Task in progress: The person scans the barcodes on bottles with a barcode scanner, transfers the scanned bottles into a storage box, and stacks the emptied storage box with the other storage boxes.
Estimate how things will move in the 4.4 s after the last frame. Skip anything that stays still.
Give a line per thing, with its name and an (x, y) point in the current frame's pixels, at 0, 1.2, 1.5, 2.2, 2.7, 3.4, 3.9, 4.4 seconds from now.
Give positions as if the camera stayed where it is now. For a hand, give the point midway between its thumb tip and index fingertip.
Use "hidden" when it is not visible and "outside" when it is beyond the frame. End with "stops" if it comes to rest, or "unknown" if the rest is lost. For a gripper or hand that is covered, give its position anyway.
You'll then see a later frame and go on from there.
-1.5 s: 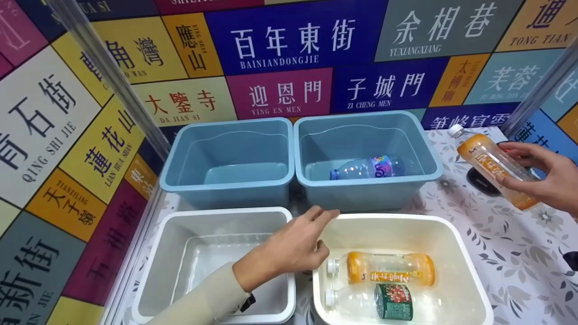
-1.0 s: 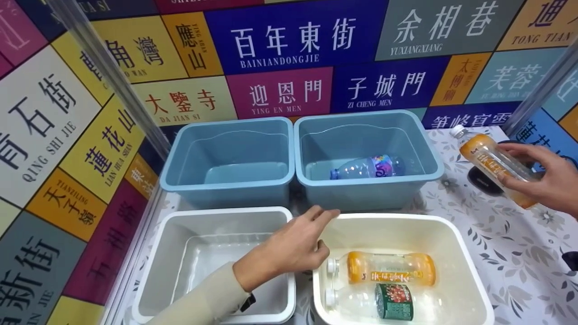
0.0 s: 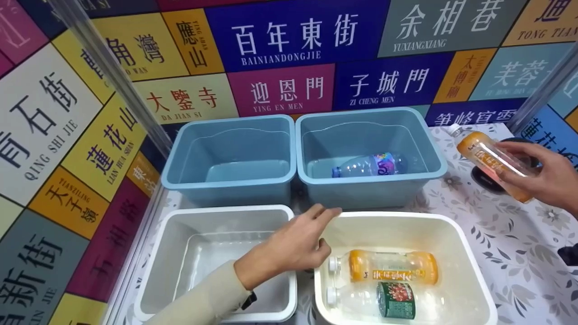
orange-label drink bottle: (493, 162) (493, 147) (488, 144) (471, 138) (451, 137) (412, 135) (397, 134) (384, 137)
right hand: (499, 155) (501, 141) (500, 138) (480, 135) (460, 138) (424, 135) (409, 134) (396, 137)

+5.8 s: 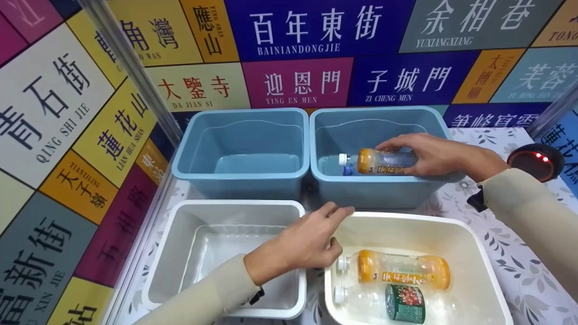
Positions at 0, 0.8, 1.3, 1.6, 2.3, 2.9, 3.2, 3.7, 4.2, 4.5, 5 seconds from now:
right hand: (393, 158) (390, 163) (387, 155) (392, 145) (409, 160) (410, 198) (408, 214) (401, 244) (394, 261) (392, 279) (387, 295)

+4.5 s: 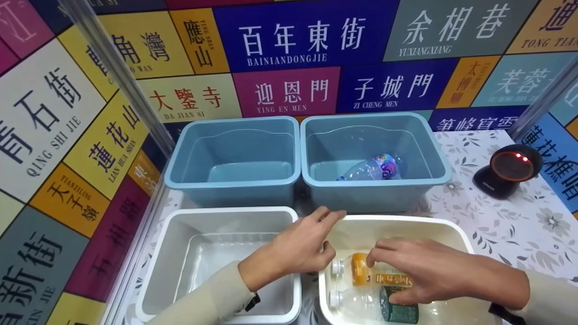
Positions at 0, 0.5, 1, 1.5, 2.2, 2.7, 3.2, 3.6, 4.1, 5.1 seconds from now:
clear water bottle with green label: (387, 303) (387, 303) (387, 304) (388, 310) (391, 305) (401, 285) (413, 263) (419, 241) (425, 222) (468, 184)
right hand: (384, 280) (380, 296) (376, 301) (373, 311) (379, 300) (388, 282) (400, 261) (407, 242) (415, 221) (454, 175)

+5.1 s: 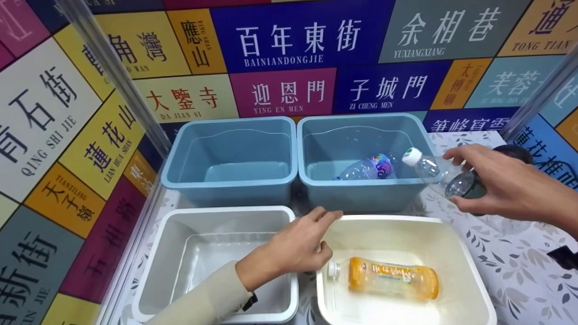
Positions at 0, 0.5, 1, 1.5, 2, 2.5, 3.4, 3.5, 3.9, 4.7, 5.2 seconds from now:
clear water bottle with green label: (461, 182) (481, 169) (493, 164) (496, 165) (493, 165) (492, 164) (493, 164) (493, 164) (492, 162) (471, 152) (456, 144)
right hand: (448, 174) (471, 162) (492, 159) (494, 159) (491, 160) (491, 159) (495, 155) (495, 155) (487, 152) (463, 143) (450, 137)

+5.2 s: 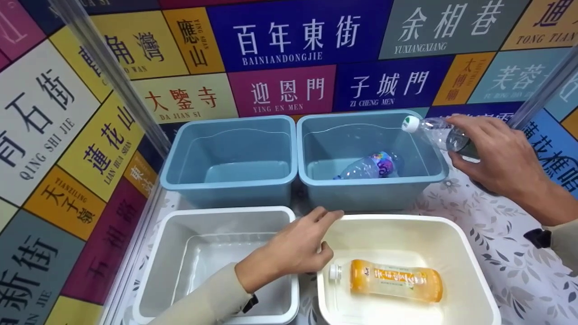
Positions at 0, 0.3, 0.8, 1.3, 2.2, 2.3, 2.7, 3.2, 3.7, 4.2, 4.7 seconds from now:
clear water bottle with green label: (459, 141) (448, 133) (423, 133) (391, 127) (343, 125) (339, 125) (322, 126) (294, 128) (272, 125) (260, 122) (238, 129)
right hand: (453, 134) (443, 131) (418, 131) (384, 124) (338, 122) (335, 122) (317, 123) (290, 126) (271, 124) (255, 123) (235, 132)

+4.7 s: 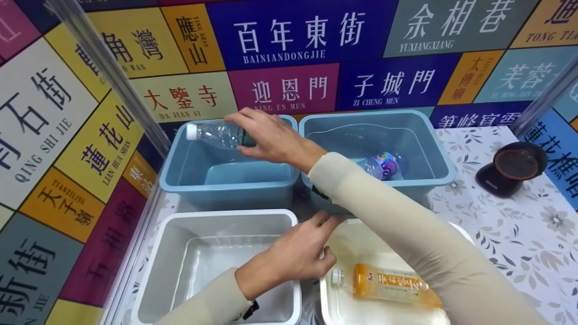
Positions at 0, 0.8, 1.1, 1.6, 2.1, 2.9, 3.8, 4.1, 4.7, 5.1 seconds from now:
clear water bottle with green label: (238, 136) (237, 151) (250, 175) stops
right hand: (235, 133) (238, 147) (240, 145) (244, 142) (248, 140) (271, 152) (337, 174) (356, 193) (377, 233) (378, 244)

